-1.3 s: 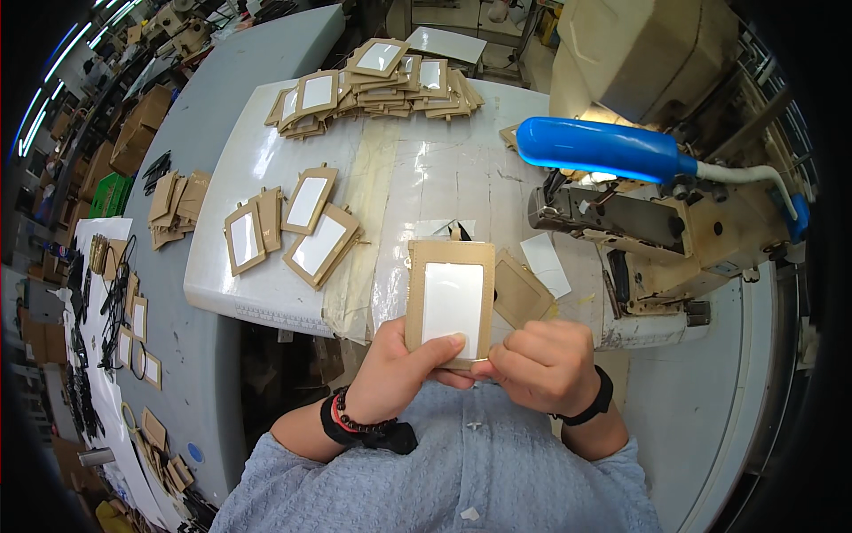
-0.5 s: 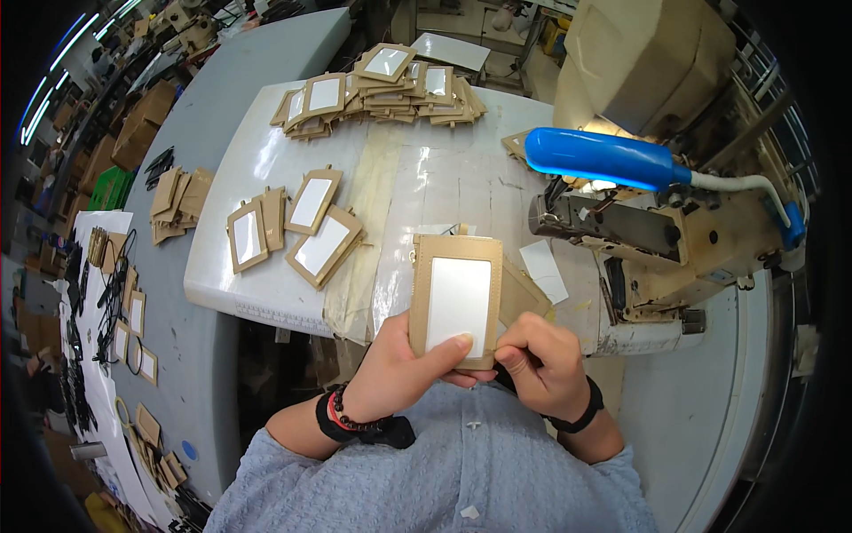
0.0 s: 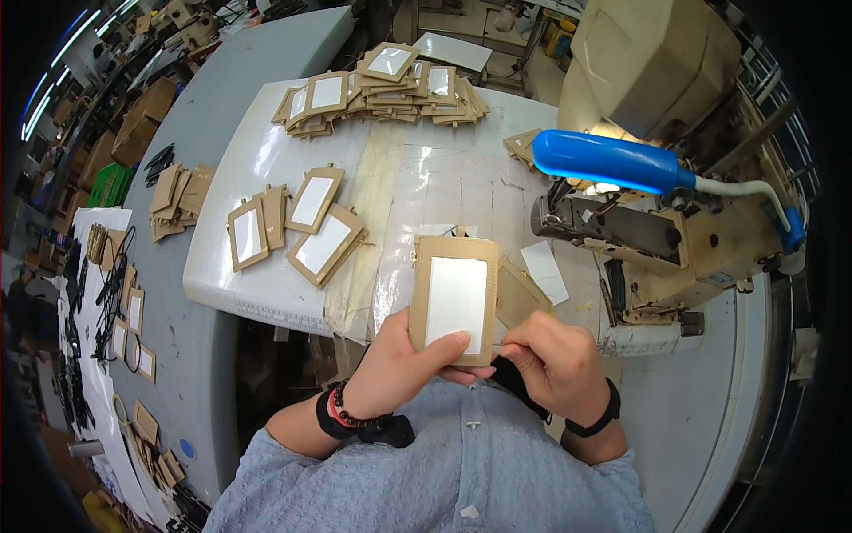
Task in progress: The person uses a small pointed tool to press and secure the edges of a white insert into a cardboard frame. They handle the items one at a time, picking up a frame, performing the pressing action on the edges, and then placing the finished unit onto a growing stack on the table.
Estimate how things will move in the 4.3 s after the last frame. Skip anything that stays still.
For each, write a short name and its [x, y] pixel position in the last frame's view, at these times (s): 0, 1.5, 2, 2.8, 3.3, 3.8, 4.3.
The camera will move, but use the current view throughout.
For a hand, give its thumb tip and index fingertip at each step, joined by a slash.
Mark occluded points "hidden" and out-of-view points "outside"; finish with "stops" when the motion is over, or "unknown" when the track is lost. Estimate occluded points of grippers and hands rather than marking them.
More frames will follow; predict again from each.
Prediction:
tan card holder frame with white insert: [454, 301] [440, 300] [444, 301] [433, 284] [433, 291] [439, 294] [437, 297]
awl with wooden handle: hidden hidden hidden [569, 403] [577, 340] [538, 362] [531, 360]
left hand: [465, 333]/[472, 317] [453, 337]/[458, 319] [453, 333]/[459, 317] [438, 319]/[448, 297] [442, 317]/[451, 298] [455, 330]/[458, 302] [450, 336]/[454, 303]

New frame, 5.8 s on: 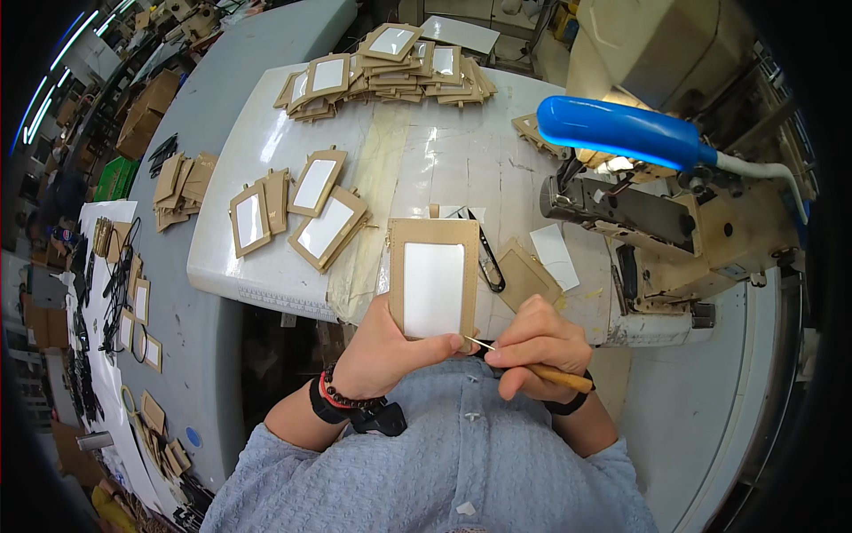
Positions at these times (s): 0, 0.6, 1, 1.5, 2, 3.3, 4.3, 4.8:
tan card holder frame with white insert: [434, 284] [435, 287] [447, 286] [492, 302] [498, 306] [478, 353] stops
awl with wooden handle: [532, 366] [531, 372] [533, 370] [526, 354] [533, 343] [530, 345] [531, 347] [527, 356]
left hand: [457, 341]/[462, 304] [458, 339]/[463, 308] [460, 347]/[463, 298] [453, 320]/[459, 312] [464, 330]/[480, 304] [453, 319]/[474, 320] [456, 322]/[476, 315] [449, 322]/[472, 318]
right hand: [494, 399]/[494, 361] [486, 401]/[494, 365] [479, 370]/[500, 356] [476, 360]/[491, 350] [482, 358]/[492, 337] [505, 343]/[500, 331] [502, 344]/[498, 333] [501, 353]/[496, 345]

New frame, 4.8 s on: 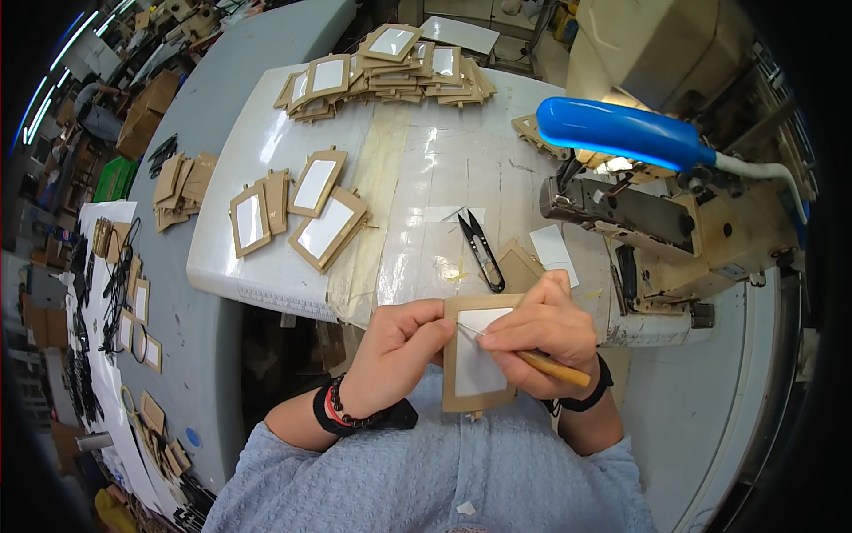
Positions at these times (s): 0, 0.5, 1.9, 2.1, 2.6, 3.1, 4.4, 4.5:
left hand: [449, 322]/[471, 318] [448, 324]/[471, 318] [451, 333]/[470, 319] [449, 333]/[467, 321] [445, 337]/[468, 332] [446, 340]/[469, 327] stops
right hand: [501, 353]/[495, 345] [521, 362]/[505, 342] [517, 360]/[501, 348] [508, 360]/[498, 352] [510, 365]/[501, 361] [520, 360]/[505, 356] [516, 369]/[502, 364] [516, 369]/[502, 363]

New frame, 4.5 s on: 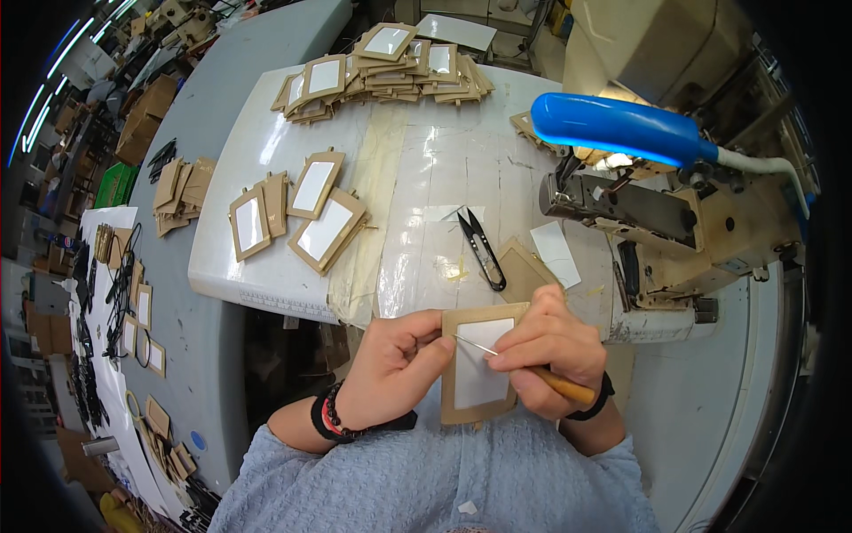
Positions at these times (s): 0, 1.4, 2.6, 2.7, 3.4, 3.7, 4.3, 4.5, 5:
tan card holder frame with white insert: [482, 364] [484, 339] [463, 308] [463, 306] [481, 319] [474, 341] [473, 345] stops
awl with wooden handle: [528, 368] [536, 331] [529, 317] [533, 319] [522, 352] [532, 343] [528, 348] [529, 349] [523, 356]
left hand: [449, 345]/[470, 328] [457, 334]/[471, 327] [423, 299]/[441, 281] [424, 299]/[442, 280] [449, 310]/[458, 286] [450, 318]/[461, 294] [451, 319]/[460, 295] [451, 322]/[459, 295] [449, 318]/[457, 308]
right hand: [517, 369]/[503, 364] [523, 321]/[511, 326] [533, 337]/[496, 281] [535, 342]/[497, 278] [494, 353]/[495, 338] [510, 341]/[503, 332] [503, 347]/[497, 336] [503, 344]/[498, 335] [499, 350]/[494, 341]

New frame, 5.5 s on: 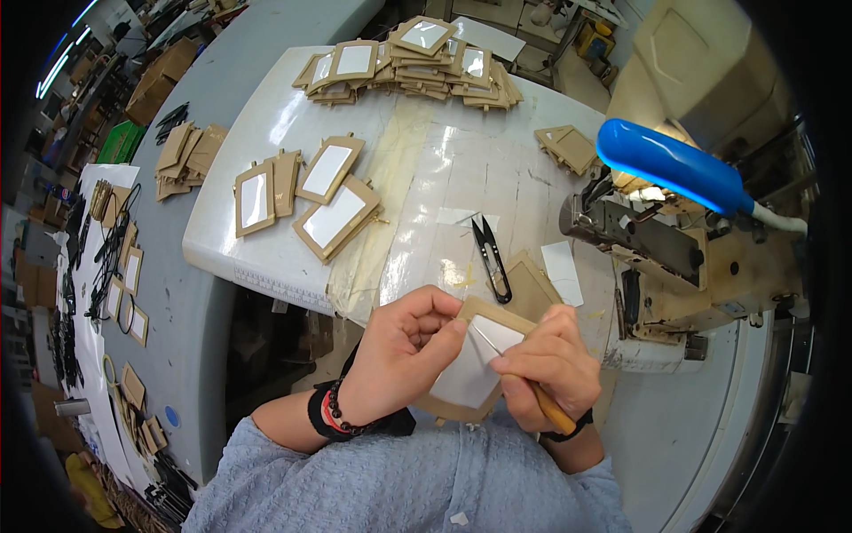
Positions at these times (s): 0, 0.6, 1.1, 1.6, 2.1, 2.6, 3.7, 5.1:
tan card holder frame with white insert: [477, 361] [473, 359] [476, 351] [477, 347] [477, 347] [481, 345] [505, 315] [496, 338]
awl with wooden handle: [530, 384] [527, 366] [503, 378] [507, 375] [509, 374] [506, 378] [514, 377] [495, 397]
right hand: [501, 371]/[503, 366] [497, 361]/[498, 351] [487, 367]/[484, 358] [489, 365]/[487, 356] [491, 362]/[489, 351] [490, 362]/[489, 351] [500, 360]/[489, 355] [474, 379]/[477, 371]

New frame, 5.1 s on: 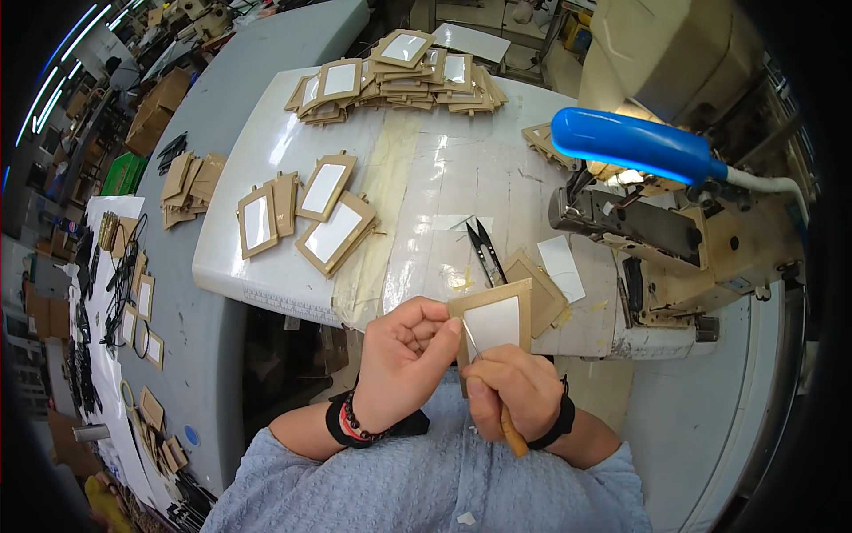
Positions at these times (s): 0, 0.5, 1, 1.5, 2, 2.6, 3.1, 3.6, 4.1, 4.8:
awl with wooden handle: [495, 393] [497, 391] [506, 390] [536, 331] [533, 369] [527, 368] [526, 364] [533, 343] [528, 353] [526, 362]
right hand: [475, 377]/[476, 368] [476, 375]/[477, 366] [481, 374]/[482, 369] [527, 317]/[510, 344] [513, 352]/[498, 375] [510, 349]/[493, 370] [508, 346]/[493, 361] [516, 330]/[507, 340] [509, 339]/[506, 344] [509, 356]/[499, 353]

